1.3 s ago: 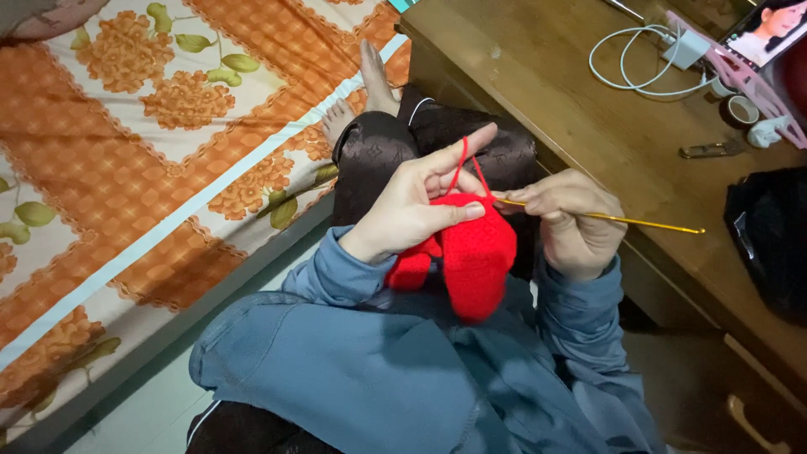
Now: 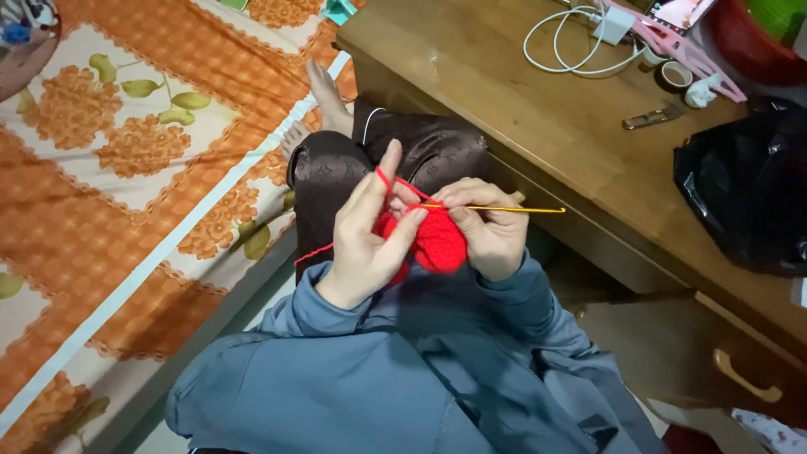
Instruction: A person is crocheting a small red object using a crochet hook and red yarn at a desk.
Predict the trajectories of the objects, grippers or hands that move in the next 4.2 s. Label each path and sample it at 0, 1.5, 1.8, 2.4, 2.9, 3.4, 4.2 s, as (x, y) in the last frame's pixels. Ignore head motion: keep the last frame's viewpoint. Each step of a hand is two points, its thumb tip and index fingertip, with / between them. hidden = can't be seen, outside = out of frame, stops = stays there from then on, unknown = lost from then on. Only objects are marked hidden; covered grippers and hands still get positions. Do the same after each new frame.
gold crochet hook: (489, 208) (516, 194) (519, 208) (478, 247) (516, 213) (497, 201) (497, 209)
left hand: (421, 206)/(396, 144) (417, 212)/(383, 142) (418, 211)/(391, 149) (428, 205)/(403, 140) (422, 200)/(390, 130) (424, 210)/(433, 189) (429, 202)/(374, 110)
right hand: (446, 207)/(446, 204) (482, 196)/(464, 205) (473, 203)/(457, 207) (442, 228)/(436, 215) (492, 212)/(470, 214) (463, 186)/(455, 178) (458, 203)/(452, 194)

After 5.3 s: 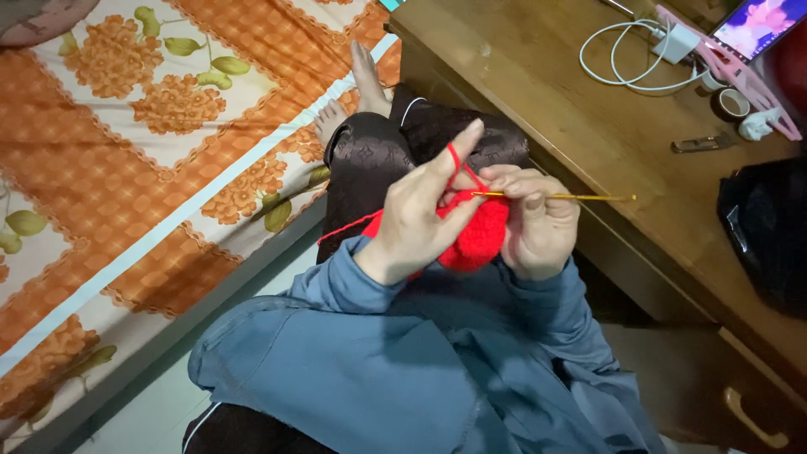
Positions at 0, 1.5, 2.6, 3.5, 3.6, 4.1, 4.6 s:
gold crochet hook: (554, 197) (563, 226) (559, 246) (548, 214) (538, 210) (534, 189) (553, 205)
red crochet piece with yarn: (467, 235) (465, 239) (461, 237) (467, 236) (466, 236) (460, 248) (459, 252)
left hand: (483, 192)/(474, 129) (469, 203)/(457, 129) (465, 192)/(455, 123) (483, 189)/(489, 166) (483, 201)/(493, 187) (475, 185)/(459, 130) (483, 202)/(457, 116)
right hand: (536, 196)/(508, 196) (506, 204)/(500, 203) (518, 212)/(506, 220) (517, 195)/(505, 184) (511, 194)/(502, 184) (523, 186)/(507, 179) (531, 198)/(509, 199)

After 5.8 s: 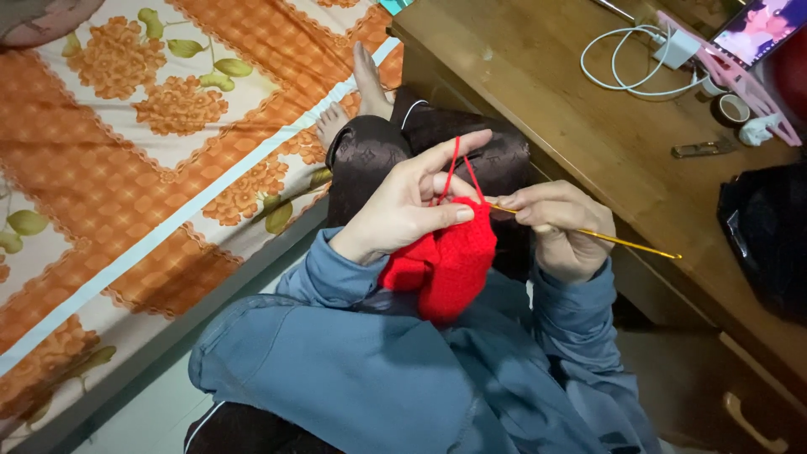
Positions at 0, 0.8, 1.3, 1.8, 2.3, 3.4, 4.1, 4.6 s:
gold crochet hook: (580, 231) (611, 182) (552, 234) (544, 258) (560, 255) (546, 206) (554, 206) (566, 220)
red crochet piece with yarn: (450, 260) (448, 197) (460, 246) (463, 251) (451, 254) (464, 246) stops
left hand: (474, 218)/(479, 134) (499, 206)/(515, 190) (476, 212)/(440, 125) (474, 221)/(434, 125) (469, 228)/(469, 127) (478, 217)/(463, 140) (466, 211)/(449, 138) (463, 212)/(443, 139)
right hand: (535, 228)/(516, 219) (570, 185)/(535, 180) (503, 221)/(507, 217) (492, 225)/(491, 230) (501, 218)/(506, 228) (509, 205)/(510, 206) (526, 200)/(524, 202) (524, 206)/(522, 210)

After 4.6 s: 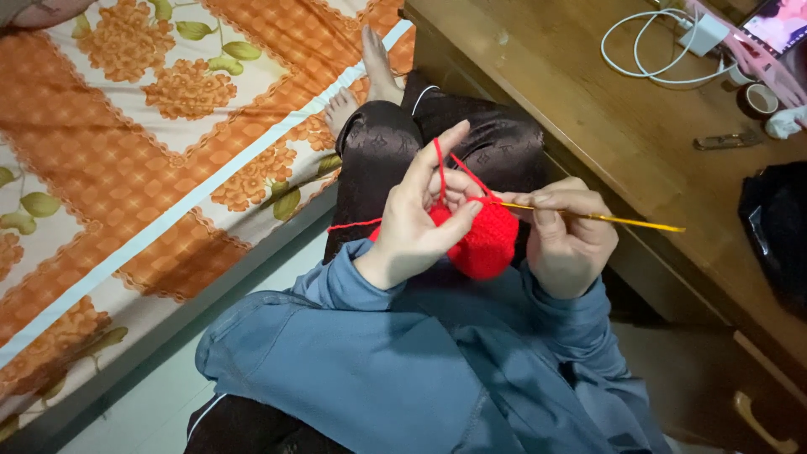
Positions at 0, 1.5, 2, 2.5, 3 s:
gold crochet hook: (586, 216) (550, 212) (535, 188) (570, 222) (596, 207)
red crochet piece with yarn: (474, 240) (478, 234) (469, 240) (461, 242) (456, 245)
left hand: (478, 205)/(459, 128) (483, 193)/(482, 151) (485, 187)/(466, 123) (488, 198)/(467, 112) (488, 205)/(496, 130)
right hand: (542, 200)/(540, 204) (524, 202)/(517, 190) (529, 187)/(520, 170) (515, 206)/(518, 200) (567, 199)/(543, 202)

